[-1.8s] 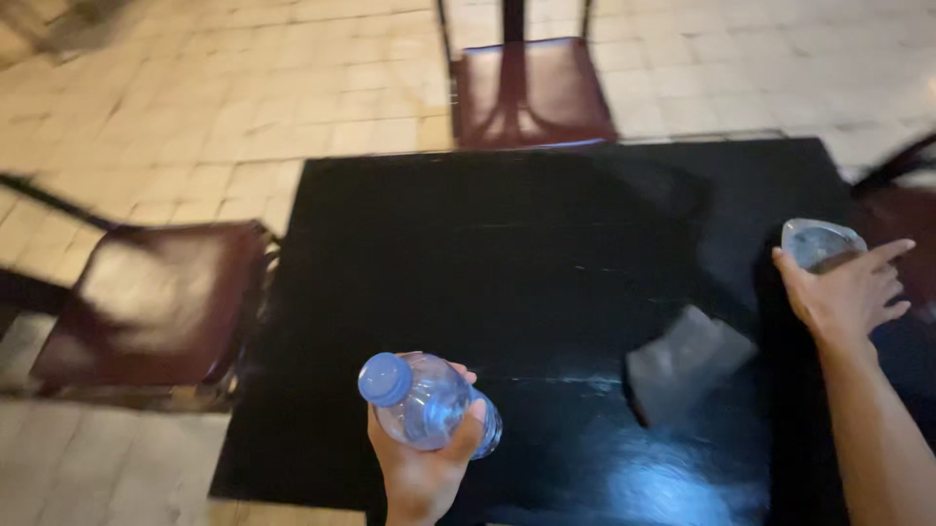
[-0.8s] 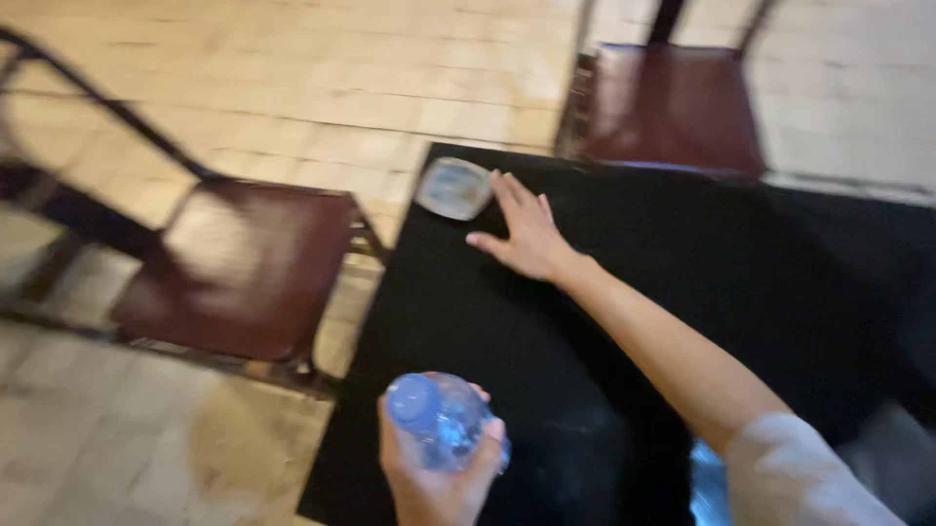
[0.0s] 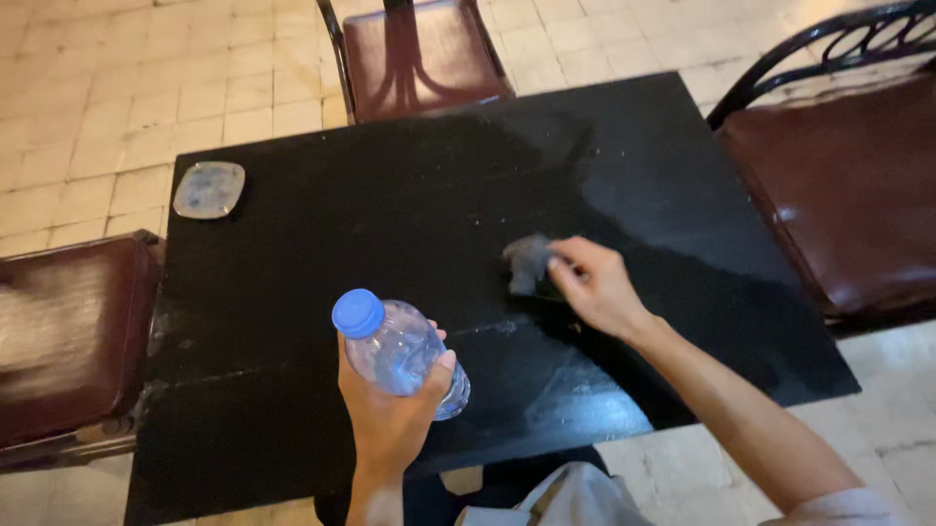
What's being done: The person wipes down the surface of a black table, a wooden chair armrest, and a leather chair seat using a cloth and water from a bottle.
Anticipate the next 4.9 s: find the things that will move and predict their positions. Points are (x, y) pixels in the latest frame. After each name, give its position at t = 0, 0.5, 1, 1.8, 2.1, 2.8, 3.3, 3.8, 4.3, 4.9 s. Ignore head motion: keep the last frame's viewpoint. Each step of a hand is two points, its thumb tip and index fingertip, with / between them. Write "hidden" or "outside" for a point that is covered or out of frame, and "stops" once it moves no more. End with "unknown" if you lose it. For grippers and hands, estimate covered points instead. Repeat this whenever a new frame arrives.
clear plastic water bottle with blue cap: (401, 352) (437, 324) (445, 322) (489, 304) (513, 288) (489, 271) (568, 240) (509, 246) (422, 299) (449, 267)
dark gray cloth: (532, 266) (580, 256) (560, 300) (620, 243) (601, 257) (580, 249) (638, 259) (642, 247) (616, 210) (746, 286)
left hand: (448, 357)/(394, 310) (480, 331)/(437, 292) (491, 333)/(443, 287) (524, 329)/(485, 272) (526, 320)/(517, 260) (503, 291)/(521, 236) (570, 275)/(564, 217) (549, 268)/(511, 211) (472, 309)/(423, 262) (503, 275)/(450, 227)
right hand: (555, 267)/(550, 254) (598, 236)/(583, 229) (590, 301)/(564, 261) (683, 258)/(643, 223) (640, 271)/(610, 240) (626, 273)/(590, 240) (695, 290)/(655, 238) (642, 274)/(655, 233) (602, 232)/(617, 197) (729, 300)/(754, 274)

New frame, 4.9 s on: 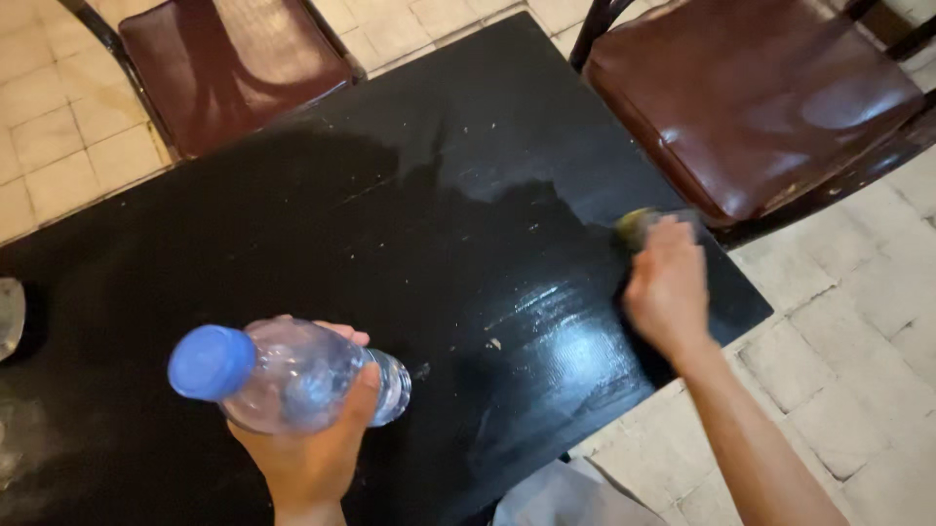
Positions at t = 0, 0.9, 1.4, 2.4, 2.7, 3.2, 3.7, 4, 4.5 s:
clear plastic water bottle with blue cap: (295, 377) (329, 377) (276, 401) (274, 350) (259, 341) (314, 350) (284, 274) (261, 322) (211, 373)
dark gray cloth: (654, 232) (717, 280) (426, 464) (350, 224) (541, 218) (453, 64) (475, 164) (534, 27) (231, 135)
left hand: (373, 357)/(282, 320) (405, 368)/(310, 323) (356, 389)/(275, 350) (333, 341)/(263, 312) (323, 326)/(247, 300) (366, 337)/(304, 309) (339, 263)/(275, 236) (318, 299)/(242, 274) (284, 343)/(180, 320)
right hand: (640, 258)/(658, 223) (713, 315)/(724, 278) (364, 518)/(338, 464) (360, 274)/(346, 225) (546, 252)/(540, 212) (427, 93)/(444, 50) (483, 198)/(479, 158) (533, 38)/(540, 11) (237, 190)/(222, 175)

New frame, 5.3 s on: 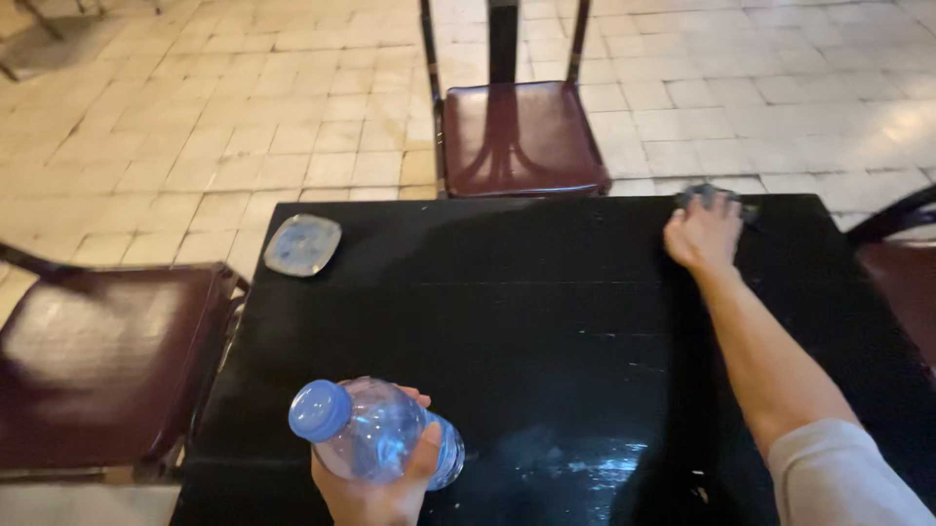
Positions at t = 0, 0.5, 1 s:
clear plastic water bottle with blue cap: (376, 434) (256, 517) outside
dark gray cloth: (712, 203) (365, 289) (808, 314)
left hand: (435, 424)/(370, 380) (335, 491)/(255, 458) outside/(230, 516)
right hand: (673, 211)/(693, 189) (363, 329)/(352, 299) (772, 325)/(781, 303)

